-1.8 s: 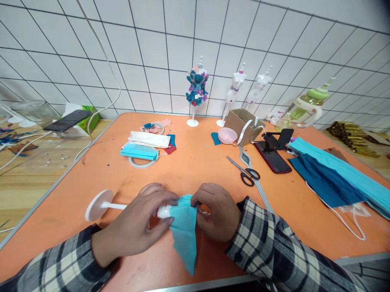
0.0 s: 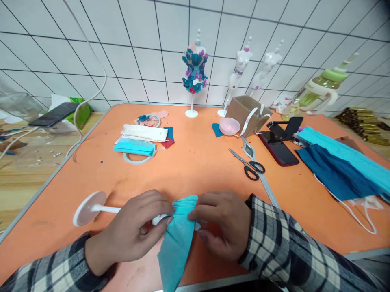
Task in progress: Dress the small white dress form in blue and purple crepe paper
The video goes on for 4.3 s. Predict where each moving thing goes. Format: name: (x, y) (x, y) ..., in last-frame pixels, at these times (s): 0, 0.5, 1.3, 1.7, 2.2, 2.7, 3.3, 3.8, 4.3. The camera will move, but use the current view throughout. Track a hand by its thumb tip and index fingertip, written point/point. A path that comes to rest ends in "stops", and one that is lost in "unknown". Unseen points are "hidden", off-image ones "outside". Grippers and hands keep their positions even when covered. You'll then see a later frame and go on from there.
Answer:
small white dress form on a stand: (160, 219) (158, 214) (159, 213) (159, 213) (157, 216) (156, 216) (154, 219) (150, 224) (150, 224)
light blue crepe paper piece: (177, 239) (179, 230) (177, 228) (182, 225) (177, 239) (177, 234) (173, 231) (172, 236) (171, 240)
left hand: (166, 217)/(173, 217) (159, 220)/(176, 206) (162, 218)/(172, 208) (164, 215)/(172, 208) (163, 220)/(174, 211) (164, 220)/(173, 212) (153, 223)/(173, 215) (152, 225)/(170, 218) (155, 224)/(168, 219)
right hand: (196, 230)/(192, 226) (192, 215)/(190, 205) (192, 214)/(182, 210) (191, 213)/(183, 209) (195, 213)/(183, 208) (195, 221)/(186, 212) (194, 221)/(189, 220) (192, 225)/(189, 228) (193, 224)/(186, 223)

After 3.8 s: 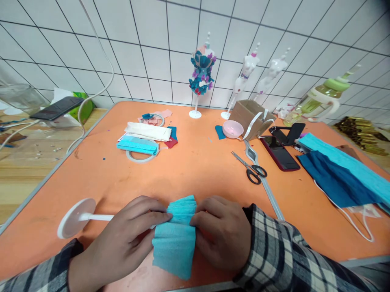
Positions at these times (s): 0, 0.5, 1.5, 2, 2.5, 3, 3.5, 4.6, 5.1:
small white dress form on a stand: (154, 224) (154, 224) (152, 224) (151, 232) (152, 231) (151, 231) (152, 227) stops
light blue crepe paper piece: (176, 237) (175, 241) (169, 248) (174, 244) (175, 242) (171, 245) (173, 232) (175, 227) (171, 227)
left hand: (156, 225)/(174, 219) (159, 223)/(172, 219) (154, 224)/(168, 216) (152, 235)/(171, 224) (152, 235)/(172, 223) (156, 234)/(174, 225) (162, 228)/(172, 215) (161, 225)/(164, 225) (161, 224)/(165, 222)
right hand: (196, 226)/(193, 229) (196, 225)/(190, 225) (192, 237)/(188, 231) (192, 233)/(189, 228) (197, 234)/(191, 226) (192, 242)/(178, 232) (194, 223)/(183, 215) (194, 223)/(187, 221) (195, 224)/(184, 221)

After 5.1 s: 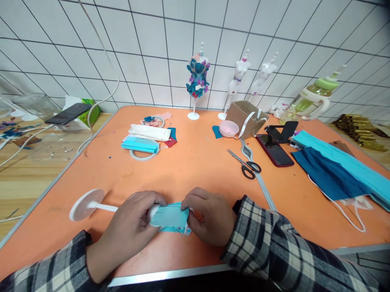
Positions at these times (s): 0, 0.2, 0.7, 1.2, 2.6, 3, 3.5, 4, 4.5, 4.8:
light blue crepe paper piece: (170, 216) (170, 219) (169, 217) (170, 220) (175, 209) (174, 210) (173, 217) (174, 215) stops
left hand: (160, 213)/(165, 211) (161, 214)/(164, 214) (158, 212)/(168, 203) (156, 214)/(166, 214) (163, 207)/(162, 213) (162, 206)/(165, 207) (158, 216)/(164, 213) stops
right hand: (191, 214)/(181, 210) (190, 220)/(184, 217) (192, 215)/(186, 213) (189, 215)/(187, 214) (190, 211)/(187, 212) (193, 209)/(185, 208) (190, 218)/(185, 217) (186, 227)/(183, 220) (183, 223)/(186, 222) (185, 217)/(184, 217)

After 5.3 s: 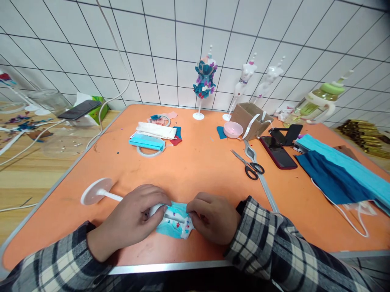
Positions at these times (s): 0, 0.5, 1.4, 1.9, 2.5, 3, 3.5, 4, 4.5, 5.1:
small white dress form on a stand: (157, 213) (153, 219) (176, 168) (183, 177) (195, 192) (192, 198) (190, 210) (182, 217) (175, 214) (167, 207)
light blue crepe paper piece: (177, 209) (174, 212) (182, 147) (196, 157) (204, 168) (197, 177) (195, 185) (192, 190) (182, 186) (178, 175)
left hand: (163, 206)/(170, 207) (158, 242)/(172, 214) (177, 154)/(185, 154) unknown
right hand: (193, 213)/(188, 214) (186, 228)/(189, 221) (209, 161)/(206, 160) (198, 170)/(200, 176) (206, 185)/(198, 185) (202, 191)/(192, 187) (203, 205)/(191, 193) (183, 213)/(185, 175) (191, 199)/(197, 171) (190, 183)/(185, 164)

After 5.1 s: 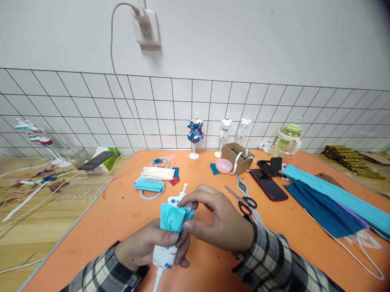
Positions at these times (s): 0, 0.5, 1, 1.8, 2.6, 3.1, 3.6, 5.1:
small white dress form on a stand: (165, 248) (169, 247) (149, 235) (177, 192) (186, 191) (185, 189) hidden (189, 217)
light blue crepe paper piece: (174, 218) (176, 219) (144, 216) (184, 197) (194, 192) (194, 187) (203, 191) (202, 194)
left hand: (177, 241)/(182, 247) (176, 236)/(181, 248) (141, 245)/(138, 244) (193, 192)/(190, 194) stops
right hand: (182, 224)/(179, 208) (189, 215)/(190, 212) (189, 211)/(182, 200) (195, 205)/(192, 192) (194, 203)/(196, 204) (188, 205)/(193, 195) (205, 204)/(194, 203) (206, 191)/(212, 189)

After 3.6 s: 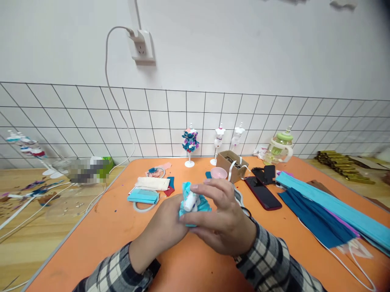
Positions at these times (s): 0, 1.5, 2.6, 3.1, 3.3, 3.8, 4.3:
small white dress form on a stand: hidden (180, 234) (183, 255) (188, 263) (187, 265) (191, 270) (193, 271)
light blue crepe paper piece: (194, 208) (193, 209) (186, 216) (186, 217) (188, 224) (189, 225) (183, 215)
right hand: (195, 222)/(184, 223) (197, 208)/(203, 206) (202, 231)/(203, 224) (196, 216)/(194, 208) (196, 233)/(197, 210) (196, 230)/(202, 230) (192, 218)/(194, 221)

